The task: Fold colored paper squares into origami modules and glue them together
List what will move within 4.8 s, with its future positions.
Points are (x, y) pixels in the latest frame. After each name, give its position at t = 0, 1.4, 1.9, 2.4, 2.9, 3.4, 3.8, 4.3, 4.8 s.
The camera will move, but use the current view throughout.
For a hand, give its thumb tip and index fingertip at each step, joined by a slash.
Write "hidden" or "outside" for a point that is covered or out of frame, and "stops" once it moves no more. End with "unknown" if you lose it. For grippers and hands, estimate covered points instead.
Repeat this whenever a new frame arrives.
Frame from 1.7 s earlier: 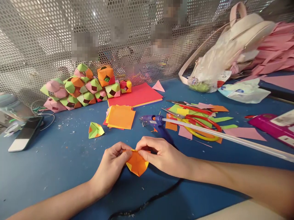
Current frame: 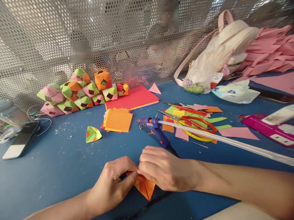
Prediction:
orange and yellow origami module: (145, 185) (139, 170) (137, 167) (135, 168) (134, 165) (136, 164) (134, 164) (114, 150) (93, 143)
left hand: (135, 173)/(139, 180) (131, 163)/(134, 168) (128, 166)/(128, 170) (128, 167)/(126, 171) (127, 165)/(124, 171) (135, 163)/(128, 167) (133, 155)/(135, 149) (111, 140)/(114, 146) (90, 127)/(92, 130)
right hand: (142, 171)/(149, 178) (141, 166)/(143, 166) (141, 161)/(145, 166) (142, 163)/(147, 169) (141, 163)/(142, 163) (143, 157)/(148, 164) (141, 151)/(152, 163) (143, 180)/(148, 179) (143, 180)/(150, 182)

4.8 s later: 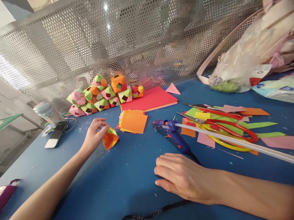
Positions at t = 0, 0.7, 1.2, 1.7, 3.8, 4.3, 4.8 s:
orange and yellow origami module: (110, 140) (113, 135) (112, 124) stops
blue hot glue gun: (171, 127) (171, 127) (171, 127) (165, 131) hidden (82, 131) (80, 130)
left hand: (108, 125)/(110, 128) (112, 134)/(113, 123) (89, 118)/(91, 114) (128, 149)/(130, 150) (80, 195)/(92, 189) (135, 214)/(134, 208) (163, 162)/(172, 158)
right hand: (158, 180)/(165, 183) (157, 179)/(164, 181) (169, 168)/(169, 172) (169, 131)/(178, 135) unknown

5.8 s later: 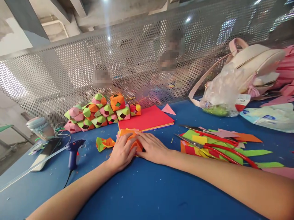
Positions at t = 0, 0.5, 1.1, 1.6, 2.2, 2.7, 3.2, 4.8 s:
orange paper square: (134, 140) (132, 141) (134, 143) (137, 149) (142, 150) (149, 172) (144, 178) (154, 175)
left hand: (135, 147)/(137, 140) (127, 142)/(130, 135) (125, 139)/(122, 131) (131, 145)/(129, 137) (133, 147)/(133, 142) (135, 161)/(140, 157) (132, 162)/(136, 164) (135, 169)/(139, 172)
right hand: (137, 152)/(135, 139) (140, 147)/(134, 136) (141, 137)/(139, 129) (140, 140)/(140, 137) (144, 138)/(146, 141) (158, 162)/(155, 166) (155, 179)/(146, 180) (169, 187)/(177, 195)

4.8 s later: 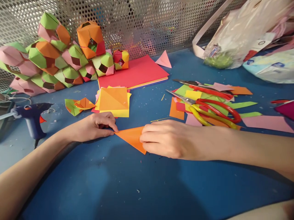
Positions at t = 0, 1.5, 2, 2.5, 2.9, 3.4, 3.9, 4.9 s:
orange paper square: (136, 137) (138, 133) (138, 136) (137, 132) (137, 132) (140, 135) (140, 135) (134, 130)
left hand: (114, 133)/(119, 135) (138, 156)/(146, 152) (127, 144)/(127, 146) (147, 169)/(145, 147) (144, 162)/(140, 141) (144, 160)/(137, 144) (141, 157)/(132, 143) (132, 129)/(130, 133)

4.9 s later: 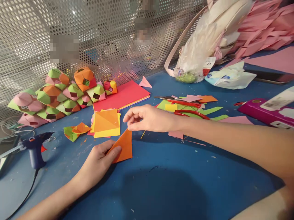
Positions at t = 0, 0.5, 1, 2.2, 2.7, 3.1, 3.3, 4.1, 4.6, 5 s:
orange paper square: (124, 147) (124, 145) (128, 138) (116, 133) (122, 138) (127, 143) (128, 150) (126, 152) stops
left hand: (121, 147)/(122, 151) (119, 143)/(122, 154) (118, 141)/(122, 154) (109, 137)/(110, 129) (111, 137)/(111, 135) (112, 142)/(112, 137) (110, 145)/(115, 138) (110, 150)/(114, 149) (110, 150)/(113, 152) (109, 150)/(112, 152)
right hand: (130, 127)/(126, 124) (119, 130)/(124, 134) (126, 112)/(129, 121) (125, 133)/(130, 135) (125, 129)/(134, 132) (131, 133)/(136, 133) (138, 134)/(135, 140) (135, 149)/(134, 152) (136, 154)/(138, 157) (138, 157)/(140, 160)

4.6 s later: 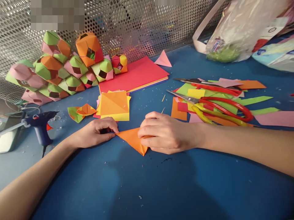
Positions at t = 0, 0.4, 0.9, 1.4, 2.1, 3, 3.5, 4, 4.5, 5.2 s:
orange paper square: (136, 139) (135, 139) (136, 139) (139, 135) (138, 139) (142, 136) (141, 131) (138, 141) (138, 138) (131, 126)
left hand: (116, 135)/(119, 137) (115, 135)/(118, 137) (113, 132)/(118, 135) (143, 169)/(147, 152) (133, 148)/(121, 141) (144, 155)/(136, 155) (141, 153)/(142, 150) (142, 150)/(132, 142) (131, 140)/(126, 132) (123, 126)/(122, 134)
right hand: (146, 142)/(148, 145) (148, 146)/(149, 148) (149, 152)/(152, 150) (153, 180)/(143, 146) (152, 181)/(144, 146) (177, 134)/(183, 140) (152, 166)/(129, 141) (143, 159)/(137, 130) (154, 134)/(145, 119) (142, 116)/(129, 100)

